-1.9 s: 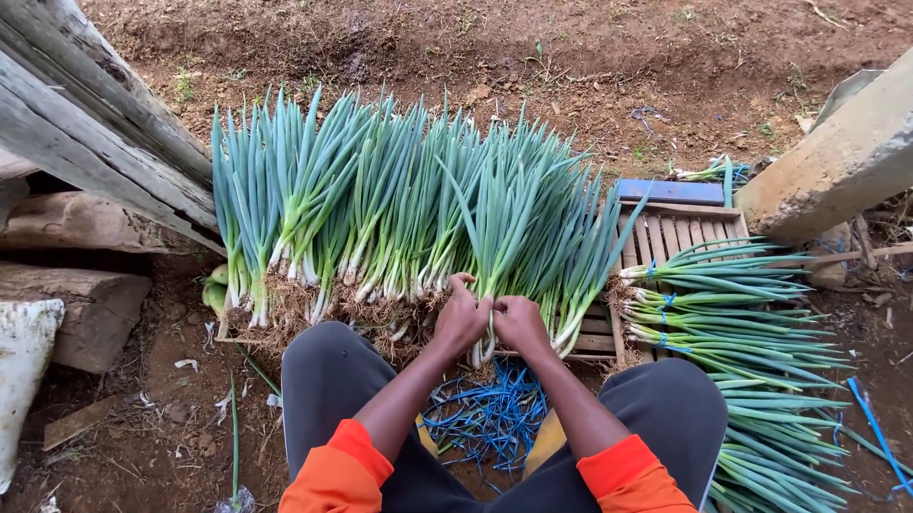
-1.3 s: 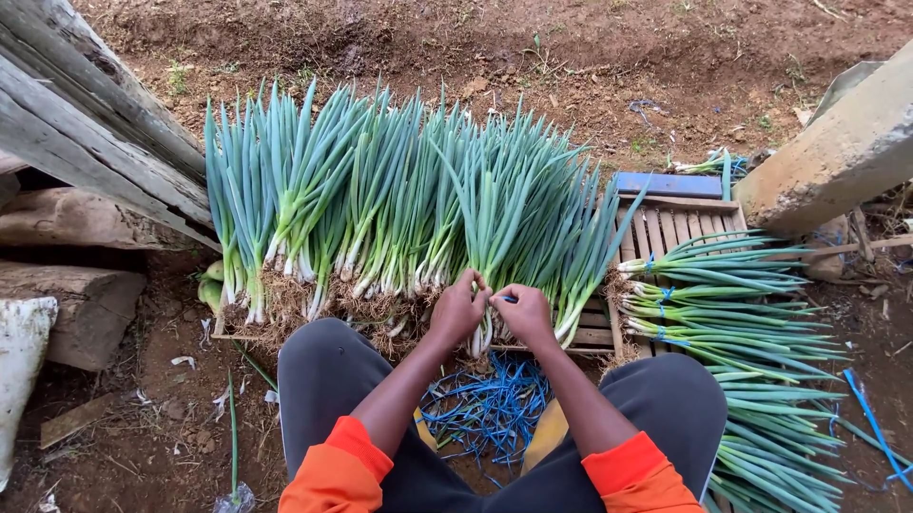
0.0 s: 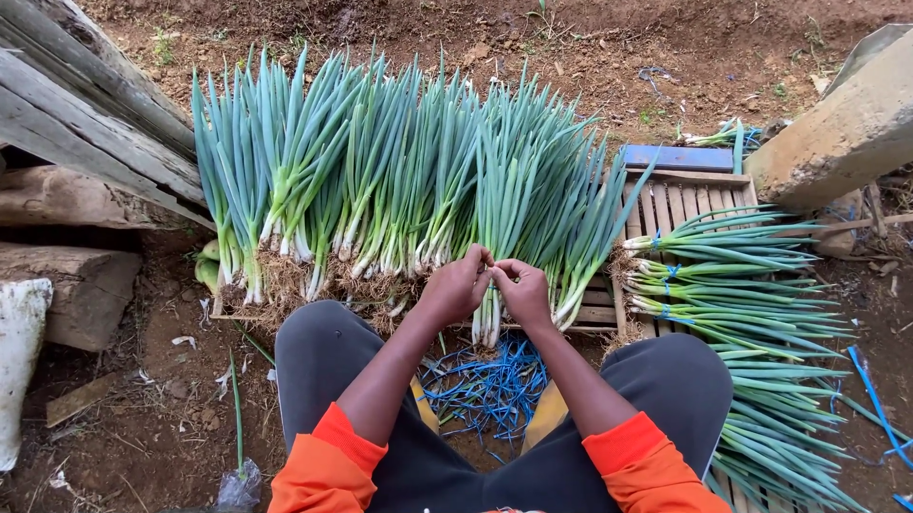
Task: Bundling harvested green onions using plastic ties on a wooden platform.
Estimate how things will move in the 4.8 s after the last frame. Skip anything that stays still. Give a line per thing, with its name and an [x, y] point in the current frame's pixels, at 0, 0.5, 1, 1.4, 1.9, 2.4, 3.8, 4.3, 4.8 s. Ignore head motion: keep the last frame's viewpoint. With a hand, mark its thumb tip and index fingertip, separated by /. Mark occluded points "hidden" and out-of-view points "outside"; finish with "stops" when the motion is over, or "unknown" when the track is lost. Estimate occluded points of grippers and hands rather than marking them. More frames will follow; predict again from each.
blue plastic tie: hidden hidden [511, 255] [507, 263] [499, 267] [498, 268] [503, 266] [498, 272] [490, 264]
left hand: [490, 278]/[488, 268] [492, 270]/[489, 258] [490, 278]/[487, 273] [497, 275]/[492, 284] [491, 264]/[487, 264] [495, 262]/[490, 262] [494, 262]/[484, 262] [488, 267]/[489, 266] [477, 259]/[477, 265]
right hand: [489, 271]/[485, 269] [481, 278]/[477, 282] [496, 269]/[491, 277] [500, 265]/[500, 265] [508, 276]/[512, 256] [499, 273]/[504, 276] [517, 271]/[514, 269] [512, 280]/[507, 271] [514, 272]/[502, 259]

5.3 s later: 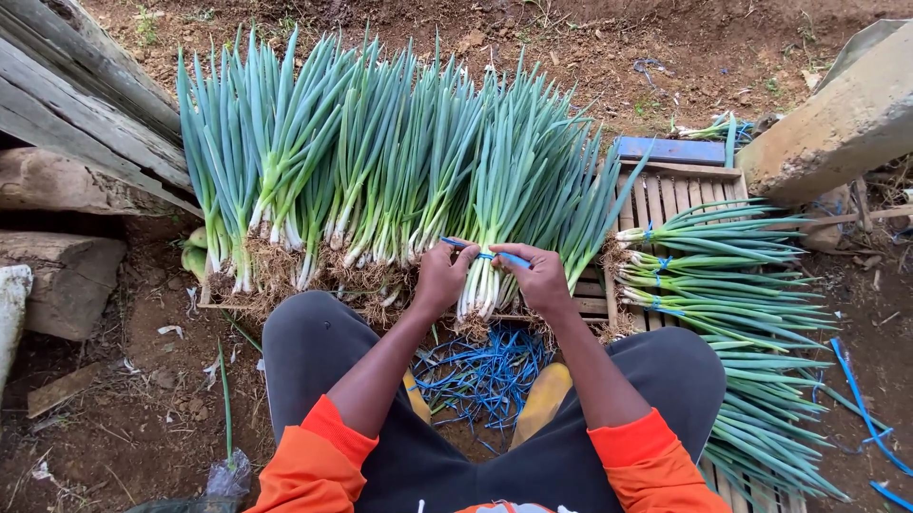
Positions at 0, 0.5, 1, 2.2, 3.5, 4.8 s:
blue plastic tie: [486, 255] [488, 261] hidden [509, 256] [491, 267] [488, 273]
left hand: [476, 250]/[475, 258] [484, 256]/[486, 255] [488, 258]/[490, 258] [502, 272]/[502, 267] [490, 268]/[491, 271] [479, 262]/[480, 271]
right hand: [501, 261]/[490, 247] [499, 259]/[495, 253] [484, 282]/[482, 277] [506, 260]/[502, 260] [493, 272]/[495, 270] [501, 285]/[504, 290]

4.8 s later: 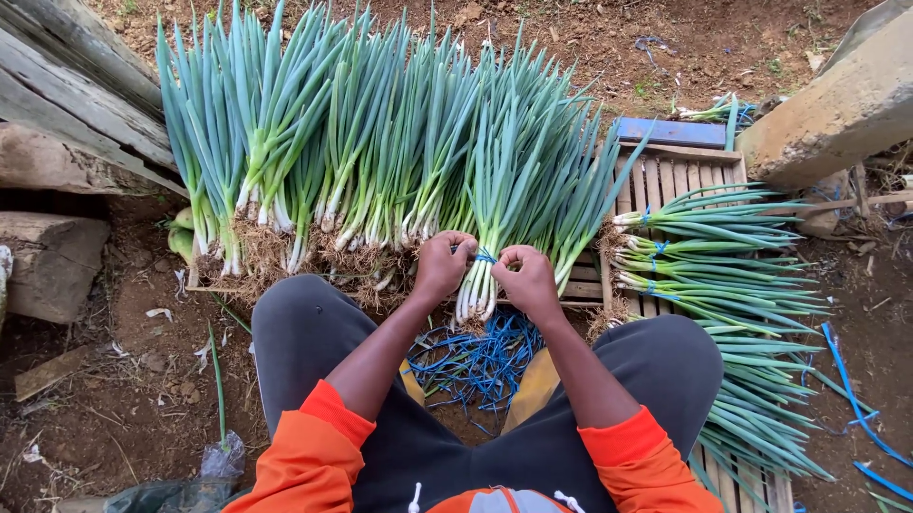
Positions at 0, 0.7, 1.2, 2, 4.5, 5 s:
tied bunch of green onions: [496, 192] [517, 195] [625, 242] [750, 284] [717, 298] [717, 298]
blue plastic tie: [484, 256] [476, 262] [540, 287] [641, 281] hidden hidden
left hand: [475, 246]/[476, 254] [496, 267]/[480, 249] [543, 305]/[545, 287] [606, 297]/[604, 288] unknown
right hand: [497, 269]/[500, 274] [507, 240]/[514, 242] [649, 224]/[650, 222] [841, 255]/[856, 264] [541, 207]/[542, 180] [568, 212]/[568, 192]

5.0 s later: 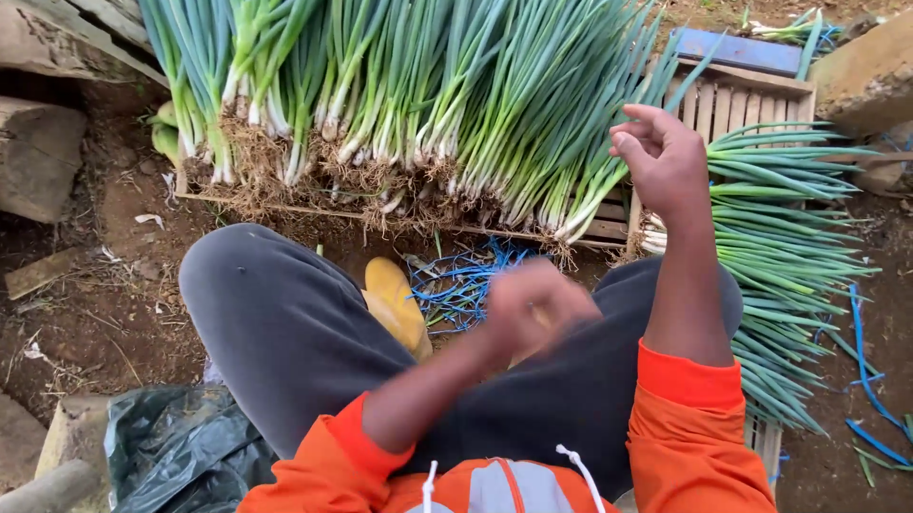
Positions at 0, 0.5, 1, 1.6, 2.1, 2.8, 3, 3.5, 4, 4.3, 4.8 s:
blue plastic tie: hidden hidden hidden [468, 255] [519, 195] [458, 161] [485, 138] [512, 118] [511, 137] [527, 103] [457, 89]
left hand: [597, 322]/[588, 316] [476, 297]/[465, 289] [476, 289]/[467, 281] [469, 256]/[464, 248] [501, 197]/[508, 189] [405, 162]/[408, 162] [406, 164]/[407, 166] [429, 142]/[426, 154] [485, 171]/[495, 175] [448, 168]/[451, 178] [365, 164]/[375, 173]
right hand: [620, 136]/[623, 110] [621, 134]/[626, 108] [586, 150]/[584, 142] [581, 163]/[576, 154] [521, 209]/[509, 161] [512, 168]/[501, 169] [571, 123]/[560, 122] [608, 108]/[602, 112] [509, 149]/[494, 139] [493, 124]/[477, 132] [447, 92]/[433, 96]

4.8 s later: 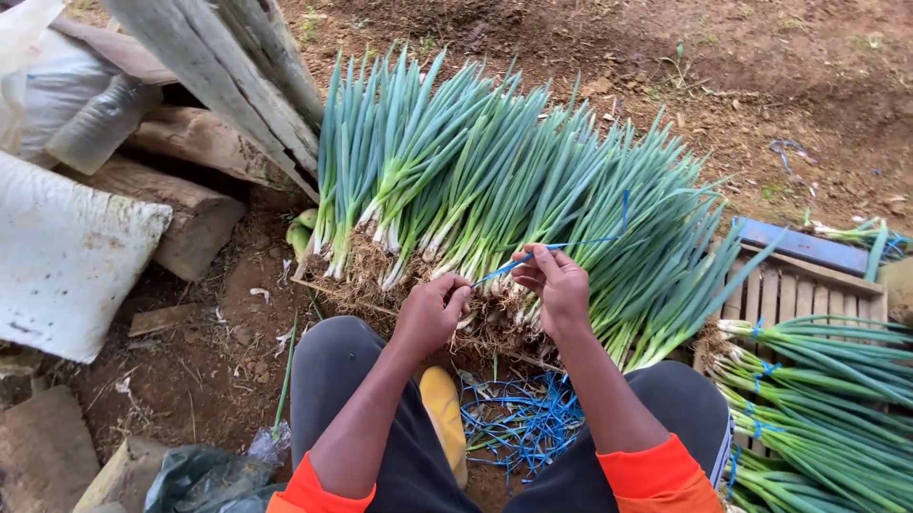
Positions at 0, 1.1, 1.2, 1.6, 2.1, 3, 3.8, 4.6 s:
blue plastic tie: [549, 248] [600, 272] [603, 271] [591, 275] [584, 316] [680, 245] [691, 247] [663, 249]
loose bunch of green onions: hidden [515, 209] [515, 209] [515, 209] [515, 209] [515, 209] [509, 211] [500, 223]
left hand: [467, 291]/[471, 299] [508, 250]/[511, 261] [506, 253]/[508, 266] [479, 253]/[487, 264] [568, 349]/[569, 359] [486, 279]/[471, 262] [486, 275]/[467, 259] [475, 281]/[464, 279]
right hand: [539, 248]/[527, 248] [729, 286]/[718, 279] [736, 288]/[725, 282] [766, 292]/[760, 287] [596, 302]/[576, 306] [670, 280]/[657, 276] [679, 282]/[666, 275] [660, 289]/[649, 284]

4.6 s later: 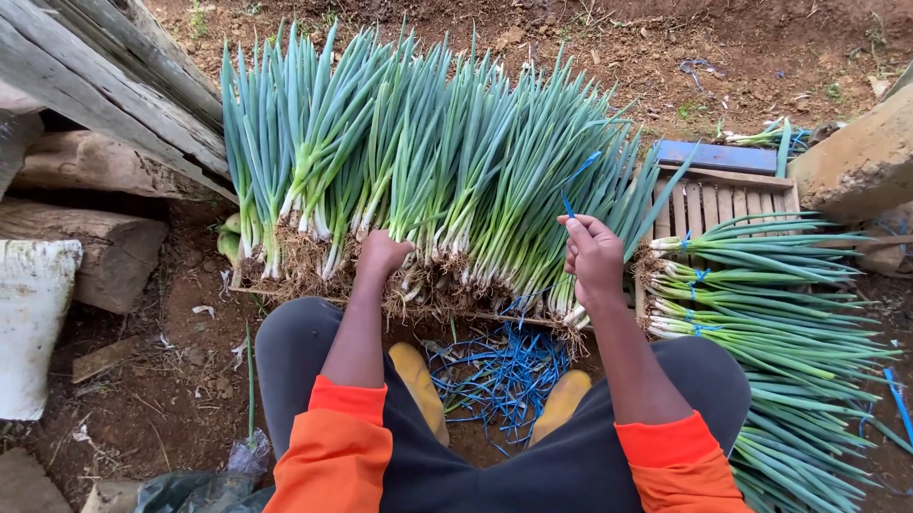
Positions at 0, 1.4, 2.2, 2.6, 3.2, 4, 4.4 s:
blue plastic tie: [568, 182] [496, 257] [562, 243] [451, 300] [465, 270] [461, 278] [451, 279]
loose bunch of green onions: [408, 188] [462, 223] [419, 220] [394, 233] [374, 251] [400, 261] [404, 268]
left hand: [410, 252]/[400, 253] [492, 270]/[483, 265] [462, 244]/[453, 246] [432, 227]/[437, 240] [360, 207]/[376, 235] [393, 212]/[406, 238] [395, 218]/[405, 241]
right hand: [572, 222]/[562, 219] [481, 263]/[490, 231] [518, 245]/[502, 264] [455, 312]/[466, 305] [467, 304]/[477, 315] [460, 325]/[467, 326] [460, 333]/[465, 320]

